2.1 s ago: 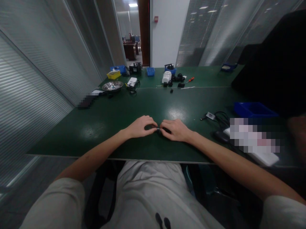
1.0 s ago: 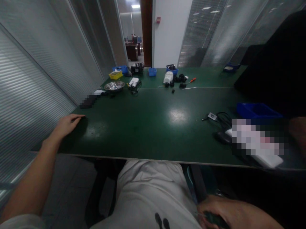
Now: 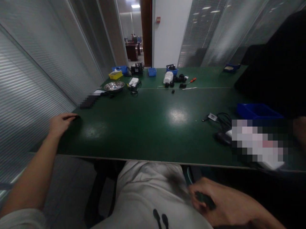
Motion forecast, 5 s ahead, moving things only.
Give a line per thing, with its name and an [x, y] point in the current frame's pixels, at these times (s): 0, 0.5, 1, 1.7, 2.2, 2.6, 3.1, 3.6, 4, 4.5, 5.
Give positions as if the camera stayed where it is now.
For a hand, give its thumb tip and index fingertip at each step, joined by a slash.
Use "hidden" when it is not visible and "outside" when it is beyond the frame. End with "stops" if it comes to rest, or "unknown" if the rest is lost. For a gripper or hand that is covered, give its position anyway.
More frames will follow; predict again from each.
small screwdriver with black-green handle: [203, 198] [182, 116] [177, 112] [176, 112] [176, 111] [176, 111] [165, 119] [166, 125] stops
small black plastic part: [76, 118] [77, 116] [78, 117] [79, 119] [79, 118] [80, 119] [124, 120] [153, 124] stops
left hand: [75, 117]/[76, 115] [76, 117]/[77, 115] [78, 118]/[76, 115] [79, 117]/[77, 117] [77, 120]/[77, 119] [78, 119]/[77, 119] [125, 121]/[124, 120] [155, 127]/[154, 124] stops
right hand: [209, 226]/[203, 212] [175, 121]/[178, 123] [172, 113]/[174, 115] [172, 113]/[174, 115] [172, 113]/[174, 115] [172, 113]/[173, 115] [164, 119]/[166, 120] [163, 125]/[163, 125] stops

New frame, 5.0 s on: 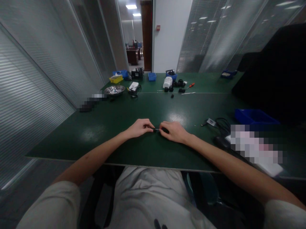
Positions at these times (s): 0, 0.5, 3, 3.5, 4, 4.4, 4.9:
small screwdriver with black-green handle: [164, 130] [163, 129] hidden hidden hidden [177, 117] [174, 120]
small black plastic part: [153, 130] [155, 130] [111, 119] [74, 123] stops
left hand: [154, 131]/[155, 129] [155, 131]/[156, 129] [110, 122]/[112, 119] [77, 124]/[76, 121] [76, 122]/[75, 121] stops

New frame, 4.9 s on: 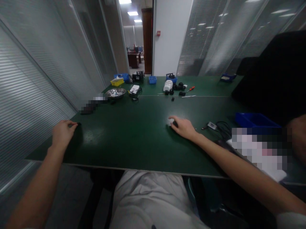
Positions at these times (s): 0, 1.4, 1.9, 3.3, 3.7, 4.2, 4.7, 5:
small screwdriver with black-green handle: [175, 123] [157, 148] [169, 132] [168, 132] [166, 134] stops
small black plastic part: [77, 125] [161, 130] [157, 131] [159, 132] [159, 134] [160, 132] stops
left hand: [78, 124]/[77, 125] [160, 131]/[160, 131] stops
right hand: [172, 125]/[170, 119] [156, 145]/[150, 139] [164, 134]/[166, 134] [165, 133]/[165, 132] stops

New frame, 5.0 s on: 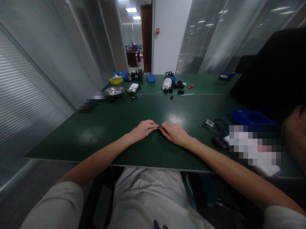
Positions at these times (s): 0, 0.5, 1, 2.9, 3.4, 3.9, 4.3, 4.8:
small screwdriver with black-green handle: [164, 129] [163, 129] [163, 129] hidden hidden [233, 162] [174, 121] [174, 122]
small black plastic part: [158, 128] [158, 127] [156, 128] [77, 123] stops
left hand: [156, 129]/[160, 128] [157, 126]/[159, 127] [153, 125]/[158, 125] [75, 123]/[75, 122] [76, 123]/[76, 122] [73, 123]/[74, 122] [75, 123]/[72, 122] [77, 123]/[74, 122]

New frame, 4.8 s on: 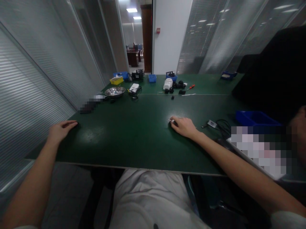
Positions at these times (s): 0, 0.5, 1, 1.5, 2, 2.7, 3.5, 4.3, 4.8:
small screwdriver with black-green handle: [175, 123] [175, 122] [175, 122] [175, 123] [173, 123] [168, 131] [165, 131] [165, 131] [171, 125]
small black plastic part: [76, 124] [79, 125] [79, 125] [79, 125] [114, 121] [156, 130] stops
left hand: [77, 124]/[75, 123] [80, 123]/[75, 124] [80, 123]/[75, 125] [80, 123]/[76, 125] [113, 123]/[116, 119] [157, 132]/[159, 129] [157, 132]/[160, 131] [154, 127]/[156, 128] [158, 134]/[160, 131]
right hand: [172, 123]/[171, 121] [172, 123]/[171, 121] [172, 123]/[171, 121] [172, 123]/[171, 121] [170, 124]/[170, 122] [165, 131]/[164, 130] [162, 132]/[163, 132] [162, 132]/[163, 133] [167, 124]/[167, 127]

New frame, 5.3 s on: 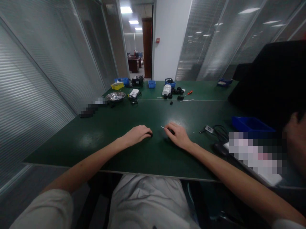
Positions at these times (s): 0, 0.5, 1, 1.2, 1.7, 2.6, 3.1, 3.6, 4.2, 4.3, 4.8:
small screwdriver with black-green handle: [170, 130] [170, 131] [170, 131] [170, 130] [170, 131] [167, 134] [167, 135] [167, 136] stops
small black plastic part: [151, 134] [75, 129] [75, 127] [74, 127] [74, 127] [105, 127] [156, 136] [155, 136] [156, 137] stops
left hand: [149, 136]/[151, 134] [78, 126]/[77, 127] [74, 129]/[73, 128] [73, 128]/[72, 127] [72, 128]/[72, 127] [106, 129]/[104, 128] [158, 139]/[156, 135] [157, 138]/[158, 136] stops
right hand: [165, 129]/[165, 131] [166, 129]/[166, 132] [166, 130]/[166, 132] [166, 130]/[166, 132] [166, 130]/[165, 132] [163, 134]/[163, 135] [163, 136]/[163, 137] stops

